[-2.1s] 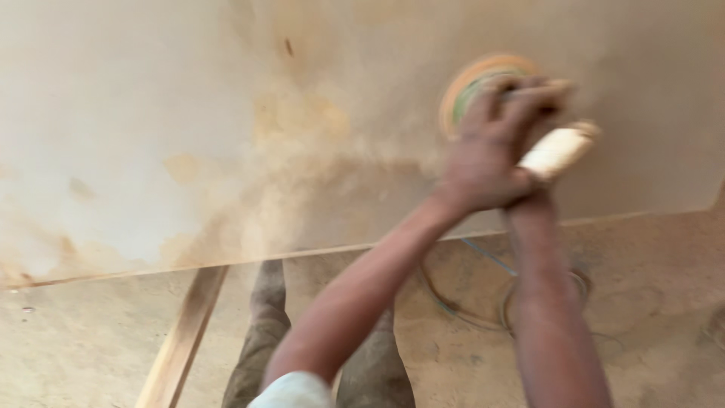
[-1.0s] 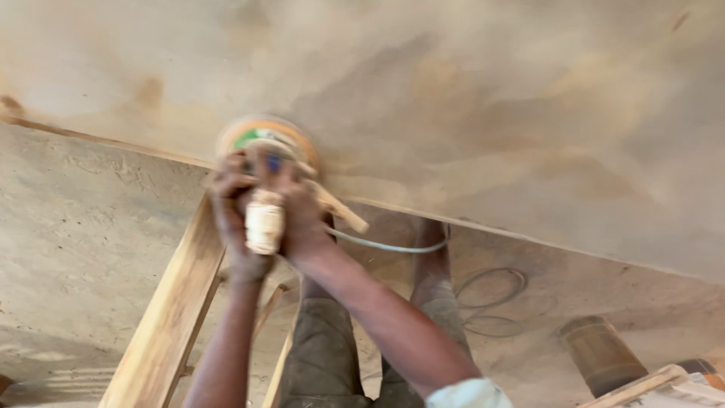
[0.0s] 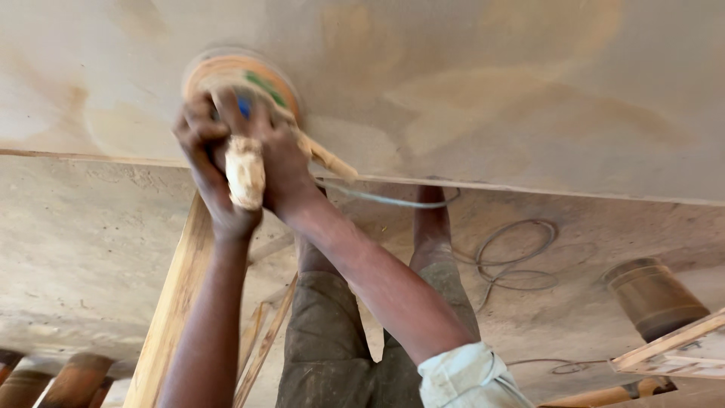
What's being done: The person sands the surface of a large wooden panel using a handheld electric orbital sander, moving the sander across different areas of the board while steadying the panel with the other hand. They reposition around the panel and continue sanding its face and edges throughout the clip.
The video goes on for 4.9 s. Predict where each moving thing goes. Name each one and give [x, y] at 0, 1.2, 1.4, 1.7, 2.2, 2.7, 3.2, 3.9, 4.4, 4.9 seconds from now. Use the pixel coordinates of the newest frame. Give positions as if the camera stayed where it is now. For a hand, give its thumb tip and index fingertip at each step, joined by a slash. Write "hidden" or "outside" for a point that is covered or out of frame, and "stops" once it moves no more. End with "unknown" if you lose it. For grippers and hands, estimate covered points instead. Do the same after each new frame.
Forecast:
orange and green electric orbital sander: [245, 107] [418, 51] outside outside outside [674, 128] outside [462, 138] [258, 126] [394, 126]
left hand: [261, 150]/[226, 124] [468, 105]/[449, 65] [567, 33]/outside [628, 4]/outside [679, 45]/[671, 5] [723, 192]/outside outside [512, 180]/[492, 142] [270, 144]/[241, 125] [407, 170]/[383, 124]
right hand: [221, 138]/[224, 94] [415, 83]/[420, 61] [470, 28]/[480, 6] [506, 7]/outside [514, 53]/[540, 48] [624, 156]/[675, 128] outside [465, 175]/[471, 126] [296, 128]/[286, 107] [443, 157]/[432, 117]

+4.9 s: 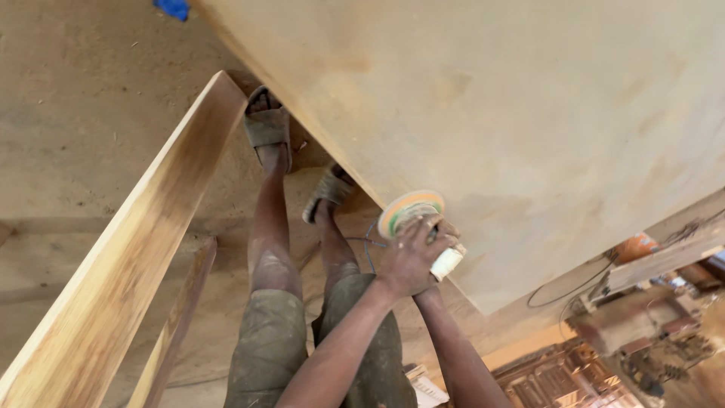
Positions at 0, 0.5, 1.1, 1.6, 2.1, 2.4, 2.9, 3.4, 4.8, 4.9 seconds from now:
orange and green electric orbital sander: [415, 224] [364, 140] [384, 220] [336, 135] outside outside outside hidden hidden hidden
left hand: [442, 265]/[453, 239] [375, 160]/[367, 141] [406, 253]/[406, 232] [384, 155]/[378, 122] outside outside unknown
right hand: [413, 251]/[420, 226] [333, 154]/[376, 129] [388, 232]/[378, 210] [370, 148]/[336, 130] [243, 38]/[228, 23] outside outside unknown

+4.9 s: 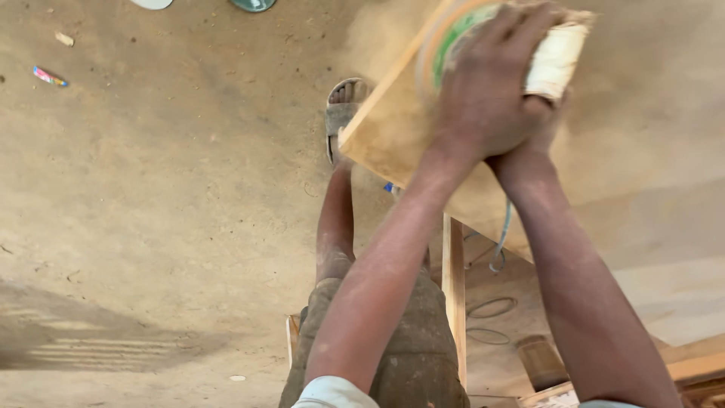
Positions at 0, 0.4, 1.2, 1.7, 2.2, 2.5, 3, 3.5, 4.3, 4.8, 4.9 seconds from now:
orange and green electric orbital sander: [489, 59] [427, 176] [441, 146] [441, 130] [413, 89] [404, 76] [362, 144] [352, 115] [448, 221] [350, 165] [362, 174]
left hand: [557, 84]/[560, 12] [469, 201]/[464, 158] [476, 159]/[478, 121] [509, 153]/[489, 102] [455, 100]/[448, 56] [450, 81]/[441, 39] [376, 158]/[380, 129] [351, 139]/[350, 79] [485, 254]/[491, 222] [357, 204]/[346, 159] [371, 210]/[360, 171]
right hand: [498, 94]/[503, 59] [440, 203]/[450, 172] [431, 196]/[445, 166] [431, 178]/[448, 148] [402, 133]/[423, 104] [402, 114]/[420, 86] [355, 186]/[367, 136] [309, 138]/[338, 82] [421, 256]/[439, 223] [309, 169]/[339, 140] [317, 178]/[348, 149]

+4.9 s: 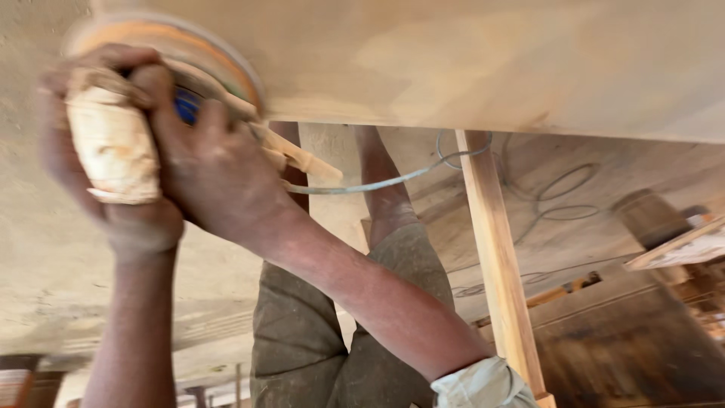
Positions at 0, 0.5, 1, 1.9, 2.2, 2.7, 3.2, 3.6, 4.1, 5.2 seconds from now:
orange and green electric orbital sander: [176, 100] [426, 142] [502, 150] [461, 182] [464, 174] [476, 168] [480, 167] [498, 163] [517, 157] [461, 184]
left hand: [115, 169]/[134, 99] [456, 173]/[459, 141] [527, 188]/[555, 150] [496, 219]/[499, 189] [502, 207]/[500, 184] [516, 208]/[514, 181] [520, 199]/[518, 177] [534, 201]/[544, 167] [552, 193]/[575, 150] [502, 215]/[501, 182]
right hand: [158, 133]/[155, 68] [391, 174]/[428, 142] [466, 182]/[498, 160] [439, 211]/[461, 192] [435, 203]/[461, 183] [450, 199]/[469, 185] [454, 198]/[481, 179] [465, 197]/[502, 171] [481, 191]/[516, 167] [446, 209]/[462, 191]

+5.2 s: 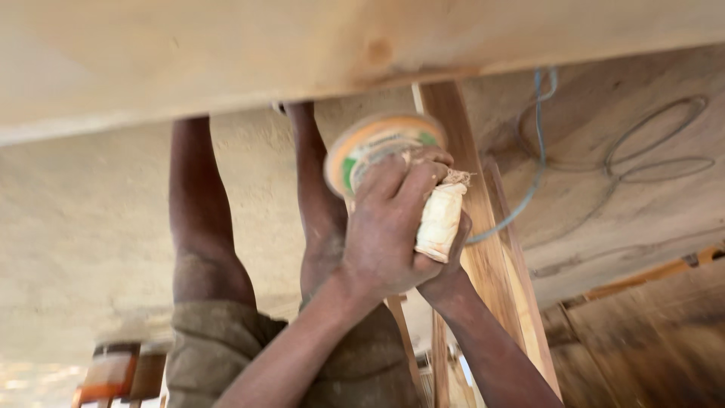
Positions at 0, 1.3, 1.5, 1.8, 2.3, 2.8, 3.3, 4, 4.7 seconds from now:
orange and green electric orbital sander: [390, 172] [393, 196] [386, 192] [409, 191] [405, 161] [412, 150] [438, 145] [432, 142] [458, 148]
left hand: [454, 218]/[442, 162] [417, 188]/[404, 87] [417, 182]/[401, 90] [457, 263]/[462, 175] [499, 258]/[459, 164] [509, 250]/[468, 154] [533, 248]/[498, 154] [520, 230]/[479, 153] [543, 255]/[515, 169]
right hand: [387, 210]/[406, 179] [379, 242]/[381, 233] [372, 239]/[376, 225] [385, 227]/[407, 183] [367, 194]/[382, 143] [376, 192]/[392, 139] [410, 233]/[429, 181] [390, 199]/[401, 151] [439, 193]/[454, 153]

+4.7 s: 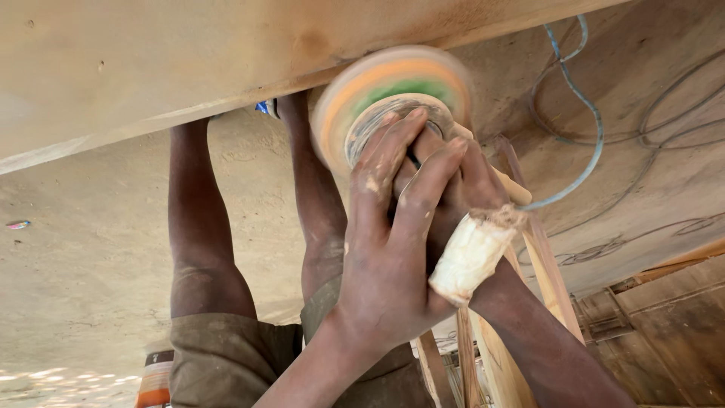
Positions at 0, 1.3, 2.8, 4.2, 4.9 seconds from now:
orange and green electric orbital sander: [400, 136] [129, 167] [249, 134] [547, 101] outside
left hand: [501, 240]/[447, 151] [75, 193]/[25, 159] [248, 172]/[226, 111] [594, 180]/[636, 111] [565, 12]/outside
right hand: [396, 185]/[404, 141] [131, 214]/[135, 182] [166, 180]/[183, 108] [502, 152]/[533, 108] [376, 56]/outside

